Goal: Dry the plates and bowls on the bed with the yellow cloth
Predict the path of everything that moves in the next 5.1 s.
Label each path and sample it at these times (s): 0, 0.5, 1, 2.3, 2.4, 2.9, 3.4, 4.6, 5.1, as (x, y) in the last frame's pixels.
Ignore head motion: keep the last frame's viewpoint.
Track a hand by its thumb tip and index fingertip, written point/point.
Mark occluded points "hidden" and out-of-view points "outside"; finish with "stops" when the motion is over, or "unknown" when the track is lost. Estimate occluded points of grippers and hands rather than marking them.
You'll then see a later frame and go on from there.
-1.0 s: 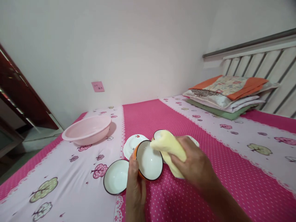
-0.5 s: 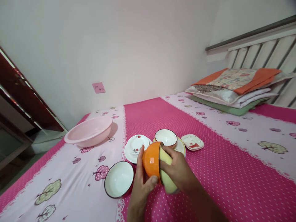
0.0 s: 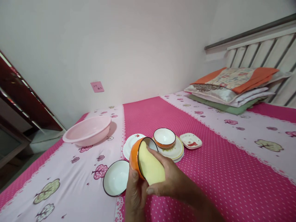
yellow cloth: (151, 165) (146, 170) (154, 167) (152, 174) (148, 174) (158, 174) (150, 173) (142, 177) (155, 176)
left hand: (134, 167)/(136, 152) (129, 167)/(135, 156) (138, 166)/(137, 150) (127, 169)/(133, 157) (125, 167)/(133, 158) (130, 173)/(134, 158) (129, 169)/(136, 160) (123, 167)/(131, 159) (129, 172)/(135, 162)
right hand: (147, 192)/(145, 148) (154, 183)/(138, 159) (152, 180)/(143, 157) (143, 186)/(139, 166) (145, 184)/(137, 168) (145, 183)/(141, 160) (144, 182)/(139, 167) (143, 183)/(135, 174) (141, 188)/(139, 168)

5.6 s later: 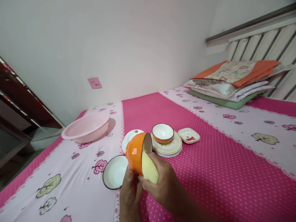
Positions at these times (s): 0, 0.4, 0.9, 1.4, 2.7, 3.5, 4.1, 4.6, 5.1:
orange bowl with white inside: (138, 153) (137, 154) (140, 155) (138, 153) (136, 166) (140, 165) (142, 167) (137, 166) (144, 169)
yellow cloth: (149, 168) (141, 169) (155, 167) (147, 166) (158, 171) (145, 162) (159, 159) (162, 160) (174, 154)
left hand: (128, 166)/(135, 158) (124, 163)/(131, 156) (131, 164)/(135, 155) (126, 157)/(135, 150) (125, 161)/(128, 157) (126, 157)/(134, 170) (125, 157)/(132, 173) (116, 164)/(121, 166) unknown
right hand: (143, 177)/(141, 164) (143, 177)/(136, 170) (143, 173)/(140, 152) (144, 176)/(140, 164) (151, 179)/(141, 158) (141, 179)/(138, 157) (154, 158)/(153, 136) (169, 146)/(146, 141) (172, 141)/(157, 141)

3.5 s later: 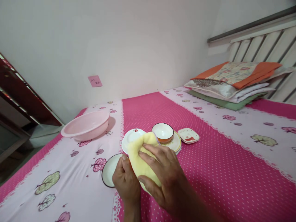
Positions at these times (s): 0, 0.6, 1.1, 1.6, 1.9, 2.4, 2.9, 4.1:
orange bowl with white inside: (139, 164) (141, 166) (136, 164) (143, 168) (149, 170) (146, 168) hidden hidden
yellow cloth: (144, 160) (158, 158) (161, 159) (173, 153) (163, 155) (150, 160) (164, 157) (144, 160)
left hand: (126, 156)/(133, 168) (125, 155)/(131, 172) (115, 163)/(120, 164) unknown
right hand: (140, 178)/(137, 156) (154, 157)/(153, 135) (169, 145)/(145, 140) (171, 140)/(157, 140) (163, 151)/(154, 138) (147, 168)/(148, 141) (167, 143)/(153, 139) (143, 177)/(145, 145)

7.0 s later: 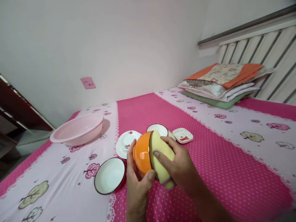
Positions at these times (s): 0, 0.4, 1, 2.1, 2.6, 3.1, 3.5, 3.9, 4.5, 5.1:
orange bowl with white inside: (145, 154) (147, 157) (153, 164) (156, 172) (156, 164) (158, 156) (155, 160) (144, 152) (153, 151) (144, 150)
yellow cloth: (162, 158) (156, 178) (170, 142) (162, 148) (166, 145) (169, 143) (172, 141) (159, 158) (170, 142) (222, 121)
left hand: (153, 167)/(132, 142) (142, 166)/(137, 144) (147, 158)/(147, 145) (162, 174)/(151, 148) (169, 174)/(141, 142) (172, 175)/(142, 141) (158, 162)/(145, 146) (152, 159)/(130, 148) (152, 159)/(144, 148) (139, 157)/(136, 158)
right hand: (155, 150)/(155, 140) (155, 175)/(144, 172) (172, 146)/(170, 128) (160, 156)/(157, 138) unknown

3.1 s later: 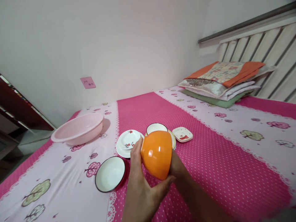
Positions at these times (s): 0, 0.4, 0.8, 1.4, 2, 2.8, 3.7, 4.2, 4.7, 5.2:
orange bowl with white inside: (157, 155) (154, 158) (142, 151) (151, 150) (140, 150) (127, 158) (153, 130) (153, 130) (157, 128) (157, 128)
yellow cloth: (168, 142) (171, 140) (158, 157) (170, 141) (221, 119) (220, 117) (218, 118) (217, 118) (215, 117) (163, 141)
left hand: (171, 173)/(142, 140) (157, 160)/(145, 145) (151, 157)/(130, 147) (151, 158)/(143, 146) (138, 156)/(136, 156) (123, 161)/(119, 165) (148, 125)/(146, 129) (147, 127)/(145, 130) (149, 124)/(147, 131) (173, 146)/(161, 137)
right hand: (158, 139)/(152, 138) (161, 145)/(167, 133) (153, 144)/(146, 140) (161, 141)/(161, 135) (229, 113)/(217, 108) (226, 110)/(213, 104) (225, 111)/(213, 105) (223, 111)/(211, 106) (216, 112)/(203, 108) (167, 156)/(159, 131)

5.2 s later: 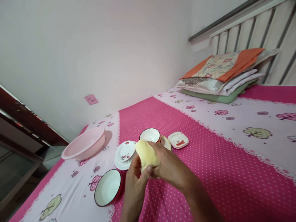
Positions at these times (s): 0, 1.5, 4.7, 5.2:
yellow cloth: (147, 155) (126, 175) (119, 204) (147, 200)
left hand: (151, 161)/(146, 150) (126, 177)/(126, 161) unknown
right hand: (151, 170)/(145, 144) (123, 180)/(124, 164) (124, 182)/(126, 175) unknown

